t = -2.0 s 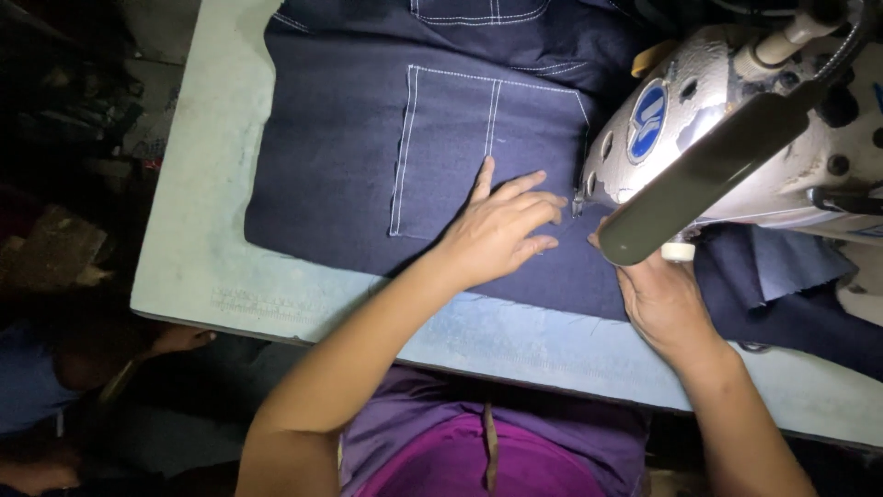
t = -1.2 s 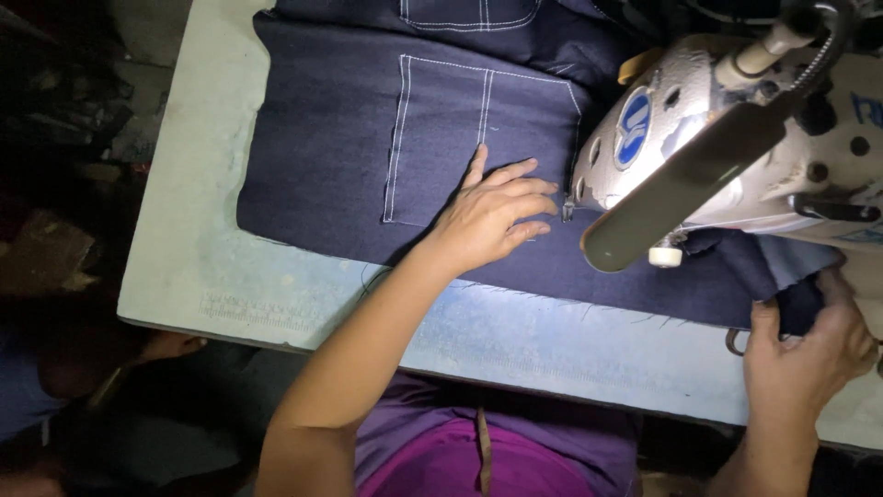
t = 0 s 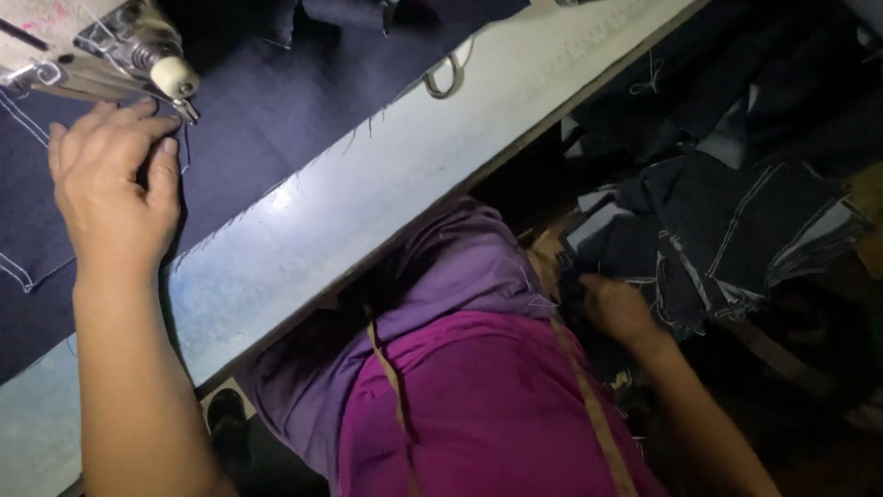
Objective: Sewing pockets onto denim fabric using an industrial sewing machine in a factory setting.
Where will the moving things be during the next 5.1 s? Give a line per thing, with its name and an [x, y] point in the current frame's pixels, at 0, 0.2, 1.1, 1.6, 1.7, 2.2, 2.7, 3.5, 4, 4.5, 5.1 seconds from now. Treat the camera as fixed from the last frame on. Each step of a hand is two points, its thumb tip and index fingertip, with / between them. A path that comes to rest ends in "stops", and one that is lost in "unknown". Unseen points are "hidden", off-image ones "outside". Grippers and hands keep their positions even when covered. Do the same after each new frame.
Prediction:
dark denim garment panel with stitched pockets: [235, 124] [244, 121] outside outside outside outside outside outside outside outside outside
narrow denim strip with white stitching: [573, 287] [579, 287] [222, 148] [176, 146] [172, 146] hidden hidden hidden hidden hidden hidden
left hand: [170, 146]/[172, 129] [173, 149]/[172, 132] [175, 170]/[153, 163] [136, 158]/[140, 157] [142, 163]/[146, 164] [146, 164]/[147, 163] [126, 171]/[132, 148] [115, 165]/[126, 145] [161, 178]/[121, 151] [125, 166]/[134, 147] [126, 167]/[139, 147]
right hand: [589, 296]/[580, 279] [594, 287]/[595, 277] [223, 138]/[229, 125] [177, 139]/[201, 128] [182, 159]/[220, 127] [248, 112]/[279, 76] [206, 39]/outside [262, 99]/[286, 106] [229, 110]/[249, 107] [311, 85]/[316, 70] [256, 39]/[250, 11]

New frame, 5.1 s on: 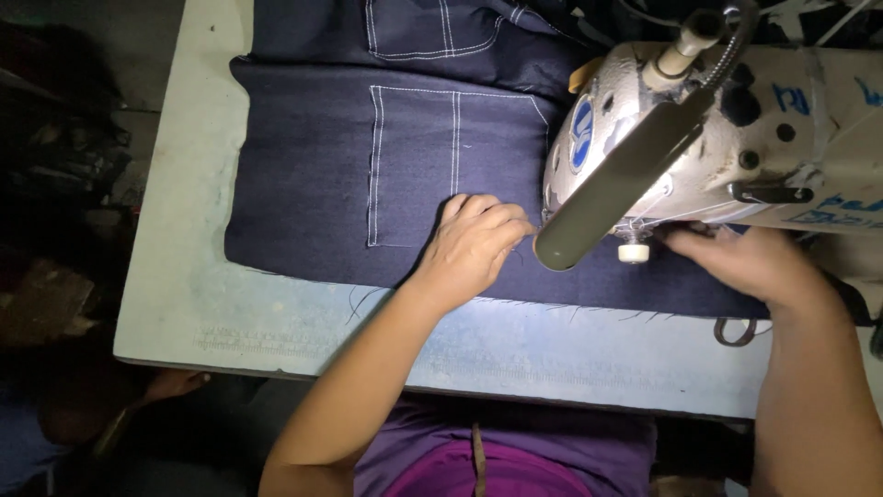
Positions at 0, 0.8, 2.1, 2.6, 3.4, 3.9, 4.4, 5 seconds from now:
dark denim garment panel with stitched pockets: [417, 138] [416, 140] [431, 152] [370, 201] [373, 203] [376, 196] [369, 201] [371, 203]
left hand: [511, 236]/[533, 234] [509, 237]/[534, 234] [432, 165]/[427, 122] [469, 221]/[468, 219] [523, 228]/[528, 219] [501, 194]/[508, 183] [515, 261]/[523, 249] [531, 269]/[516, 258]
right hand: [664, 234]/[663, 211] [689, 240]/[695, 247] [578, 263]/[579, 249] [584, 229]/[582, 232] [578, 218]/[580, 224] [577, 222]/[580, 234] [543, 253]/[539, 244] [549, 242]/[538, 238]

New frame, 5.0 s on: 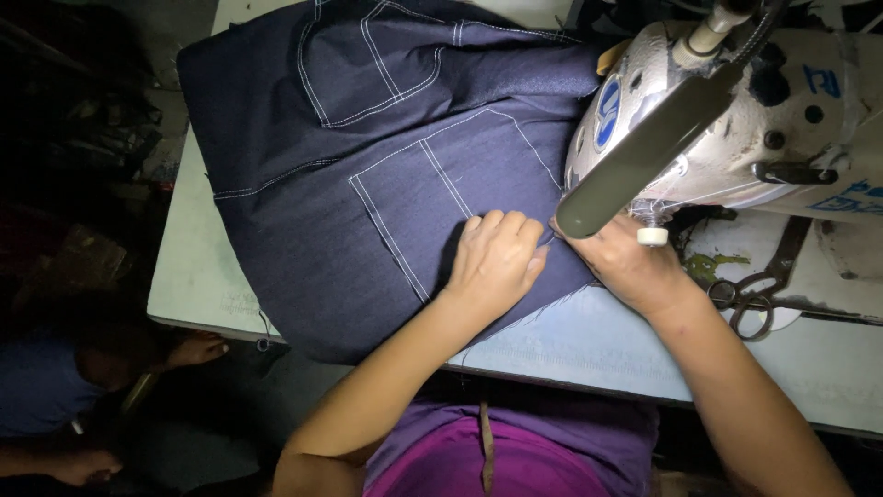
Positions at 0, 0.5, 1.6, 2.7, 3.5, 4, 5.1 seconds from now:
dark denim garment panel with stitched pockets: [393, 177] [392, 177] [393, 161] [422, 182] [367, 253] [388, 246] [382, 243]
left hand: [546, 250]/[531, 238] [528, 242]/[533, 245] [524, 221]/[549, 208] [441, 110]/[468, 78] [432, 205]/[434, 208] [529, 253]/[557, 229] [503, 210]/[498, 164]
right hand: [566, 222]/[555, 218] [569, 232]/[568, 234] [648, 215]/[659, 188] [645, 221]/[655, 196] [568, 295]/[573, 278] [533, 287]/[554, 269] [546, 288]/[545, 275]

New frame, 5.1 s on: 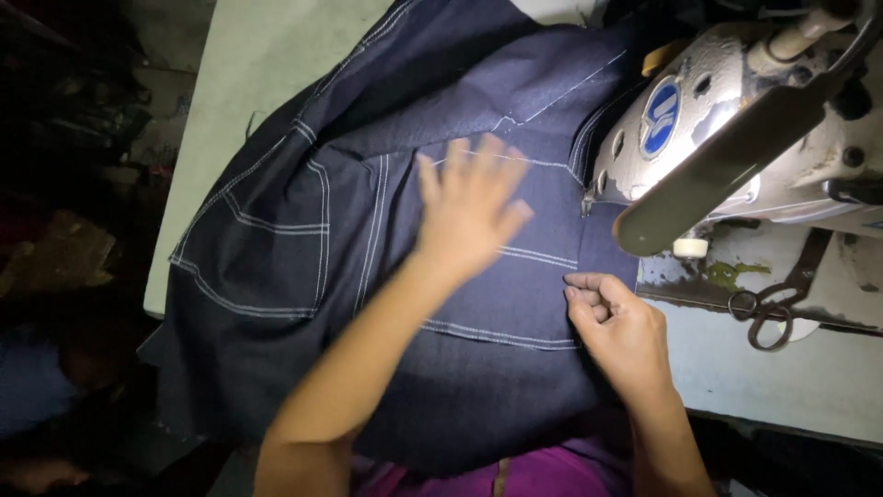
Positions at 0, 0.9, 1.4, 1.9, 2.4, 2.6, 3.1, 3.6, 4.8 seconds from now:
dark denim garment panel with stitched pockets: [400, 242] [408, 256] [407, 247] [408, 248] [418, 242] [421, 220] [404, 236] [407, 226] [366, 265]
left hand: [528, 211]/[525, 162] [559, 310]/[587, 274] [546, 356]/[558, 347] [543, 353]/[547, 356] [454, 251]/[455, 202] [457, 223]/[458, 176] [299, 151]/[318, 142] [267, 86]/[274, 76] outside
right hand: [571, 295]/[570, 281] [556, 327]/[576, 304] [607, 337]/[593, 325] [562, 344]/[574, 330] [572, 352]/[570, 342] [576, 324]/[573, 312] [570, 309]/[572, 307] [581, 308]/[576, 310] [582, 312]/[579, 307]

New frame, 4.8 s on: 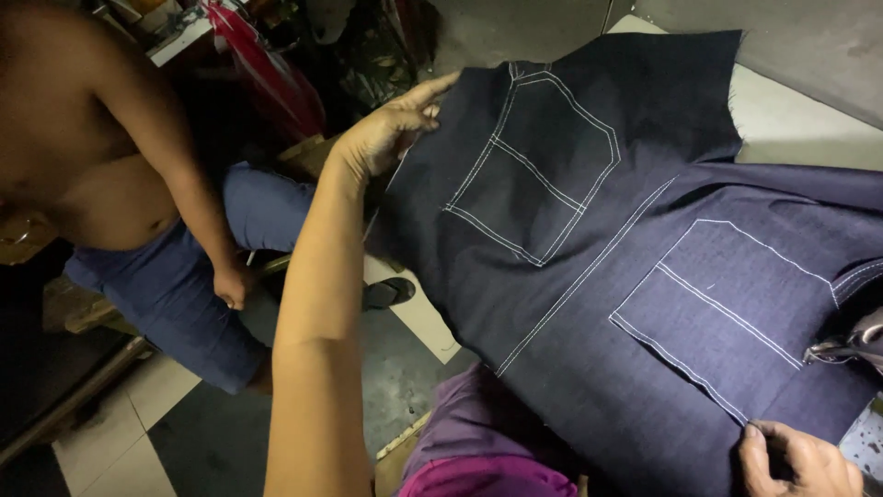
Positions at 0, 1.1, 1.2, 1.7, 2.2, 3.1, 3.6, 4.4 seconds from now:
dark denim garment panel with stitched pockets: [621, 269] [636, 261] [635, 259] [636, 259] [630, 257] [647, 256] [652, 245] [657, 235]
left hand: [435, 128]/[462, 77] [628, 292]/[660, 269] [647, 294]/[674, 277] [747, 392]/[782, 386] [745, 396]/[783, 389] [724, 397]/[742, 408] [753, 370]/[774, 381] [773, 330]/[789, 342]
right hand: [756, 430]/[754, 426] [754, 423]/[760, 422] [751, 424]/[758, 420] [764, 424]/[768, 415] [785, 421]/[785, 406] [744, 464]/[745, 447] [784, 445]/[776, 422] [761, 425]/[749, 408]

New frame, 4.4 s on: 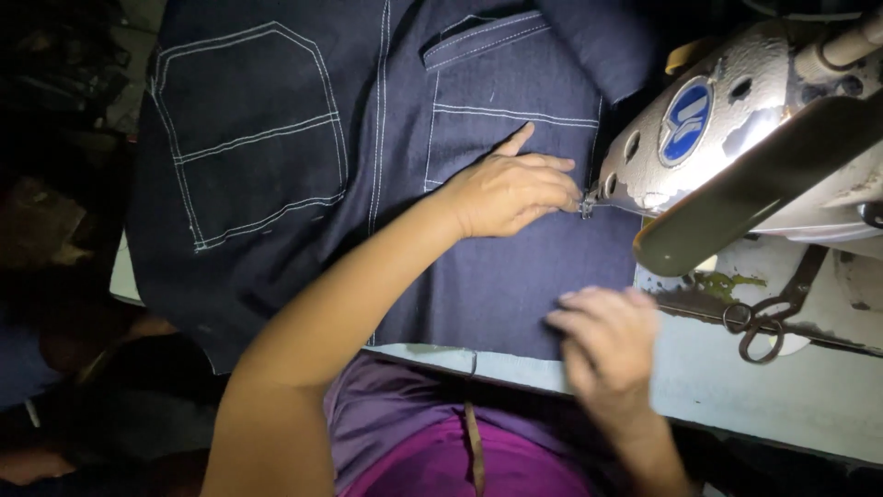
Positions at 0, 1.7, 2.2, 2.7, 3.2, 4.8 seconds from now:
dark denim garment panel with stitched pockets: [407, 159] [482, 321] [481, 318] [467, 309] [558, 354] [693, 369]
left hand: [554, 205]/[572, 209] [553, 314]/[583, 254] [554, 308]/[584, 250] [439, 147]/[470, 122] [453, 255]/[461, 243] [571, 291]/[590, 239]

